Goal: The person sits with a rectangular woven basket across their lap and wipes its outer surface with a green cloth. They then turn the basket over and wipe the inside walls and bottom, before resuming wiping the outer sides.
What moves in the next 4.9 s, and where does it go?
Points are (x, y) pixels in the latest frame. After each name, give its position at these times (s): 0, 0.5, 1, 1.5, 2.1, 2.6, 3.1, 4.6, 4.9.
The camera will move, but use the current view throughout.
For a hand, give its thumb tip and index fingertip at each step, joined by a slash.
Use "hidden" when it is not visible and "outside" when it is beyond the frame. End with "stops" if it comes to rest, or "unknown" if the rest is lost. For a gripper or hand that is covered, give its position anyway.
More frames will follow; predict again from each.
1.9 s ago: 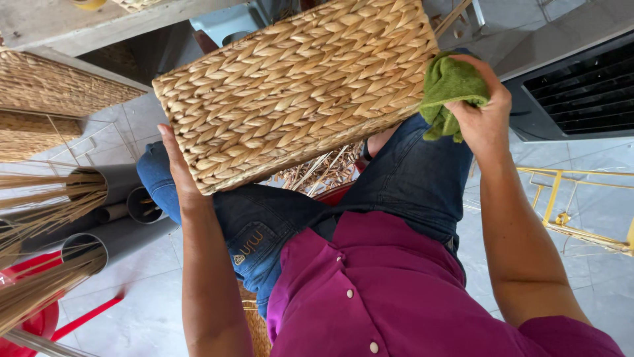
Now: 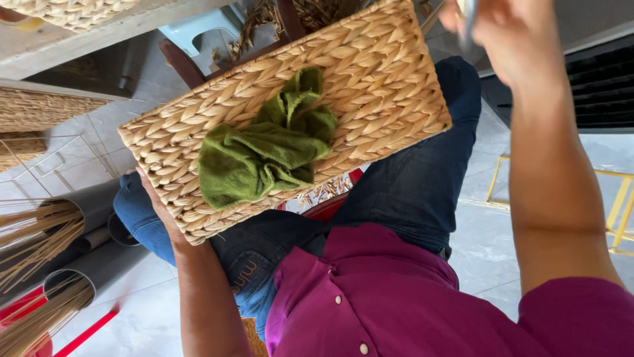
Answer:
rectangular woven basket: (287, 121) (281, 111) (278, 110) (278, 108) (284, 112) (301, 115) (305, 101) (295, 113) (298, 106)
green cloth: (266, 147) (266, 147) (266, 147) (266, 147) (266, 147) (266, 147) (266, 147) (399, 13) (267, 107)
metal scissors: (466, 20) (433, 91) (427, 84) (430, 79) (452, 14) hidden hidden hidden hidden
left hand: (138, 169)/(163, 135) (137, 159)/(160, 125) (138, 157)/(161, 123) (137, 156)/(159, 122) (141, 159)/(164, 125) (146, 160)/(164, 129) (155, 148)/(164, 120) (161, 124)/(155, 106) (153, 129)/(146, 109)
right hand: (460, 15)/outside (459, 120)/(456, 76) (449, 110)/(442, 72) (449, 100)/(445, 67) (455, 5)/outside unknown

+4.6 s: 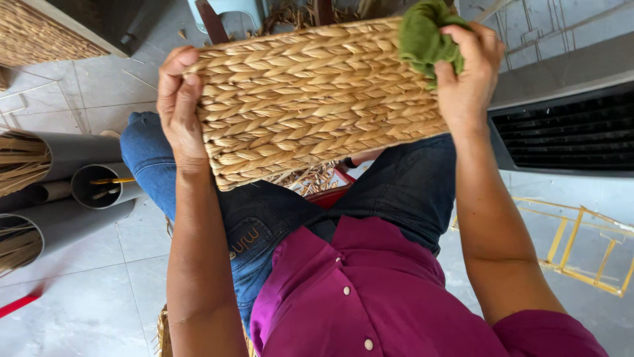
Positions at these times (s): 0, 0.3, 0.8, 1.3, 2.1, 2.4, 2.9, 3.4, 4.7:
rectangular woven basket: (322, 101) (323, 97) (324, 100) (323, 100) (321, 105) (325, 95) (331, 74) (331, 68) (326, 73)
green cloth: (429, 38) (307, 84) (316, 126) (363, 100) (464, 99) (469, 99) (479, 30) (285, 26) (267, 83)
left hand: (192, 78)/(191, 60) (180, 82)/(180, 61) (179, 84)/(179, 66) (175, 87)/(177, 67) (174, 105)/(172, 73) (180, 157)/(174, 97) (129, 47)/(168, 8) (167, 32)/outside (166, 17)/outside
right hand: (443, 62)/(442, 35) (302, 101)/(292, 90) (320, 140)/(309, 137) (361, 124)/(350, 109) (463, 118)/(474, 106) (456, 123)/(481, 103) (469, 27)/(489, 9) (289, 55)/(289, 44) (276, 107)/(267, 110)

